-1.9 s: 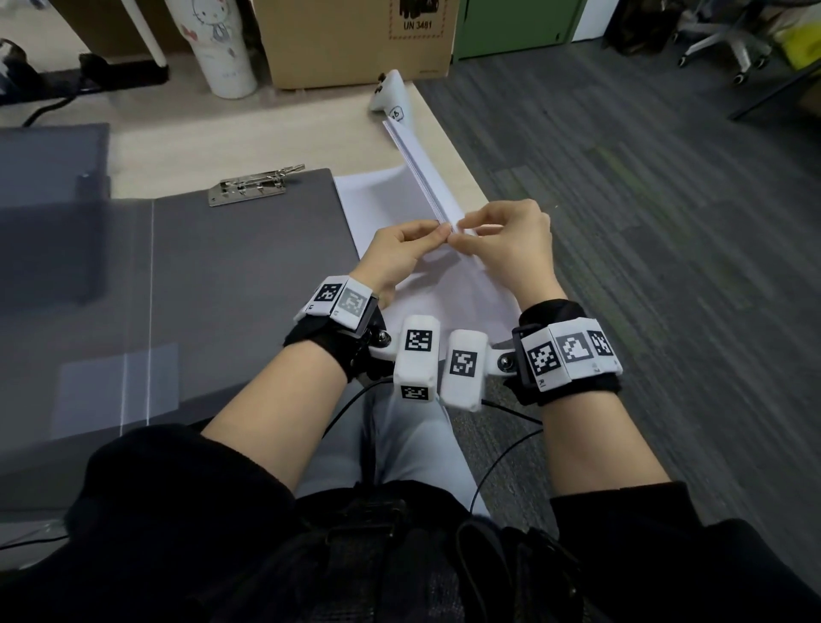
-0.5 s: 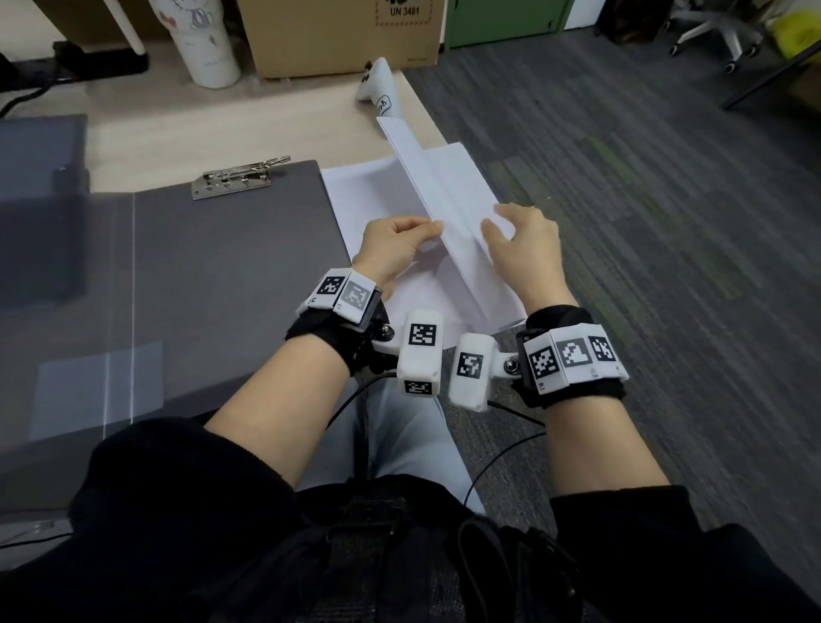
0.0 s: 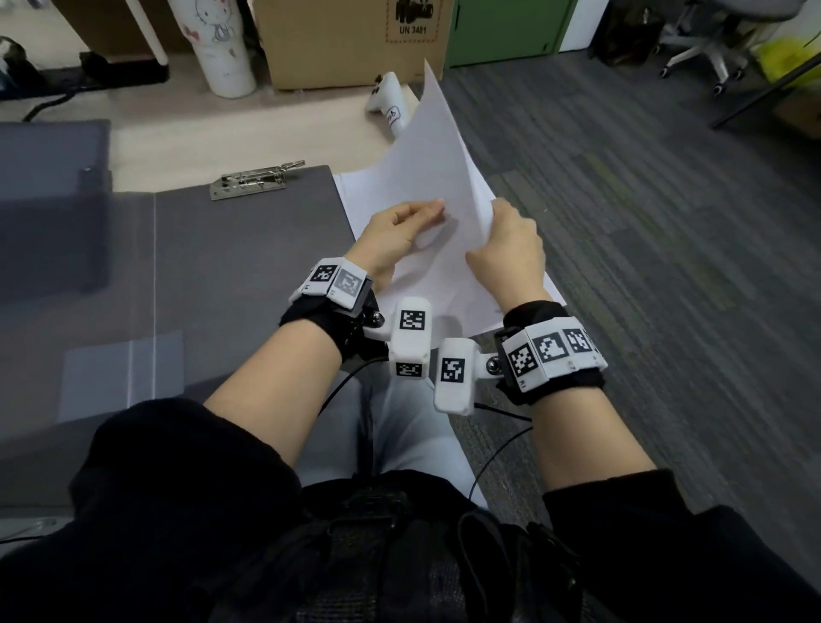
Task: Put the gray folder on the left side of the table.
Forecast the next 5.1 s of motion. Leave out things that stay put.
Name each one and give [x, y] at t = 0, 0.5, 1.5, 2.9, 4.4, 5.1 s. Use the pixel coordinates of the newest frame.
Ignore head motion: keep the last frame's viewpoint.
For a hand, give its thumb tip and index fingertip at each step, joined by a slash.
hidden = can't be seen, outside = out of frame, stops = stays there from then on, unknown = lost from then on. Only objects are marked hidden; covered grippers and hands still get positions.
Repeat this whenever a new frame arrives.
white paper sheets: [423, 212] [309, 105] [225, 295] [228, 284] [241, 274] [245, 276]
left hand: [443, 205]/[447, 212] [240, 131]/[251, 139] [154, 304]/[168, 264] [145, 296]/[172, 296] [224, 231]/[225, 220] [210, 188]/[222, 183]
right hand: [482, 249]/[488, 225] [420, 179]/[415, 150] [341, 254]/[340, 221] [350, 254]/[338, 237] [268, 204]/[285, 192] [264, 205]/[246, 167]

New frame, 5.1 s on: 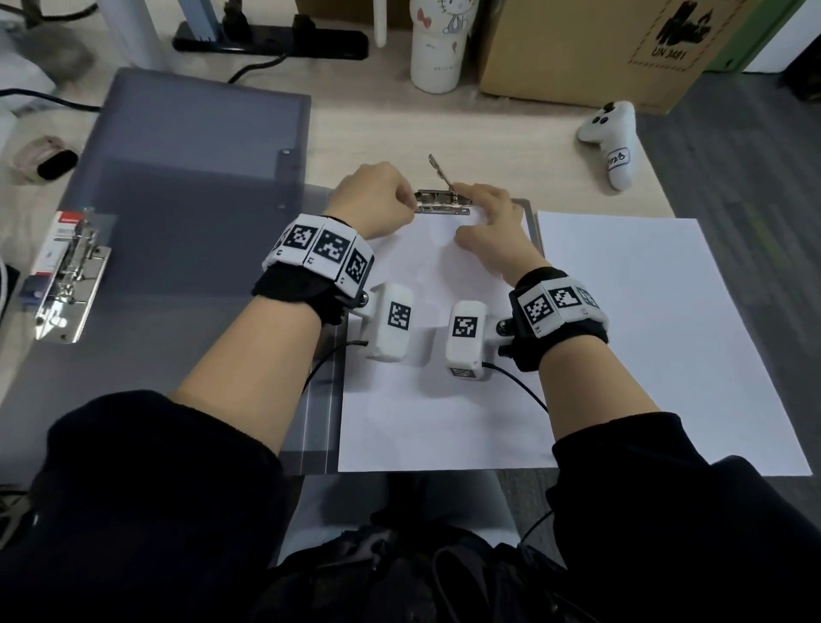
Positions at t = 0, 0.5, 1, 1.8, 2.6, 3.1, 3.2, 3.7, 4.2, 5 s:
white paper sheets: [661, 334] [661, 334] [661, 334] [661, 334] [661, 334] [650, 325] [658, 312] [808, 189] [814, 201] [471, 252]
left hand: [408, 208]/[418, 202] [422, 166]/[419, 169] [398, 190]/[401, 187] [417, 201]/[398, 185] [564, 330]/[553, 343] [577, 334]/[559, 319] [577, 333]/[561, 317] [625, 219]/[631, 222] [613, 233]/[649, 244] [329, 267]/[363, 228]
right hand: [458, 240]/[448, 189] [460, 241]/[453, 190] [444, 235]/[452, 191] [445, 245]/[464, 197] [639, 318]/[642, 290] [718, 359]/[761, 344] [760, 354]/[772, 340] outside [790, 307]/outside [542, 269]/[549, 254]

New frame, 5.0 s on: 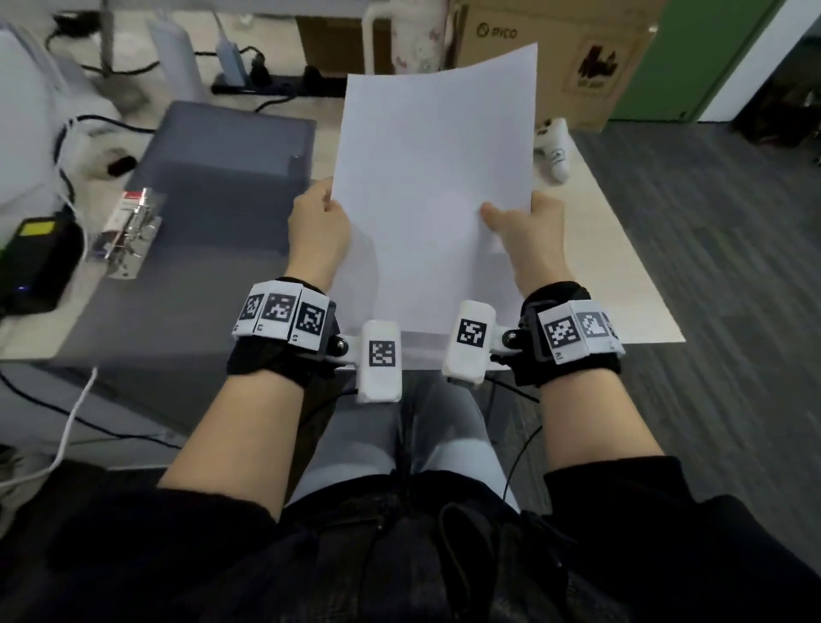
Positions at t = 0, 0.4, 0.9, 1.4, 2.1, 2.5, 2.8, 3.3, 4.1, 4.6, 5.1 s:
gray folder with metal clips: [263, 272] [263, 272] [356, 278] [405, 267] [409, 265] [405, 264] [405, 263] [402, 260] stops
white paper sheets: [434, 206] [330, 239] [310, 246] [318, 248] [303, 250] [303, 250] [303, 250] [308, 256] stops
left hand: [327, 210]/[353, 186] [179, 247]/[165, 222] [147, 289]/[138, 277] [189, 287]/[214, 261] [203, 286]/[227, 263] [207, 293]/[224, 257] [206, 293]/[224, 261] [207, 267]/[210, 258] [222, 225]/[241, 204] [172, 211]/[179, 258] [207, 242]/[206, 264]
right hand: [482, 207]/[488, 198] [380, 239]/[387, 230] [356, 250]/[362, 243] [364, 250]/[380, 251] [353, 250]/[358, 248] [343, 253]/[354, 247] [344, 249]/[367, 243] [327, 263]/[384, 230] [324, 263]/[396, 221] [325, 262]/[380, 230] [325, 261]/[379, 235]

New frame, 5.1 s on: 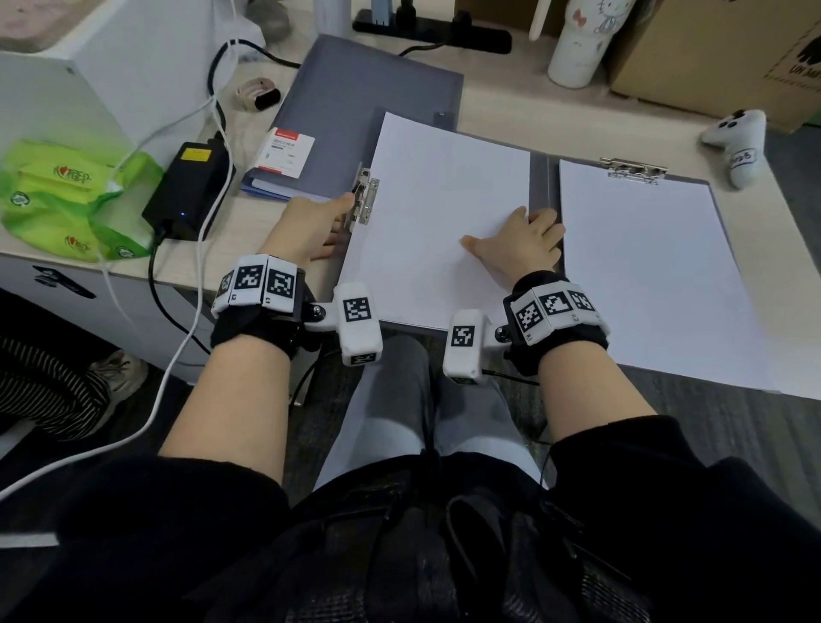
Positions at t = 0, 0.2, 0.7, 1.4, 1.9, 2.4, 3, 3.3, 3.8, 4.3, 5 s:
gray folder with metal clips: [545, 247] [546, 246] [544, 249] [547, 232] [635, 203] [678, 233] [618, 268] [611, 269] [581, 258] [498, 198] [386, 122]
white paper sheets: [440, 225] [439, 222] [437, 221] [483, 177] hidden hidden hidden hidden hidden hidden hidden
left hand: [357, 196]/[352, 219] [357, 217]/[351, 227] [355, 238]/[356, 222] [419, 139]/[438, 131] [660, 184]/[675, 143] [712, 264]/[716, 243] [610, 282]/[573, 262] [586, 262]/[530, 250] [529, 269]/[511, 245] [415, 207]/[388, 181] [300, 123]/[298, 115]
right hand: [463, 236]/[521, 216] [464, 236]/[523, 216] [465, 235]/[518, 214] [460, 240]/[503, 211] [754, 168]/[650, 171] outside [764, 344]/[763, 343] [738, 328]/[771, 344] [703, 309]/[704, 333] [588, 236]/[605, 237] [448, 139]/[456, 149]

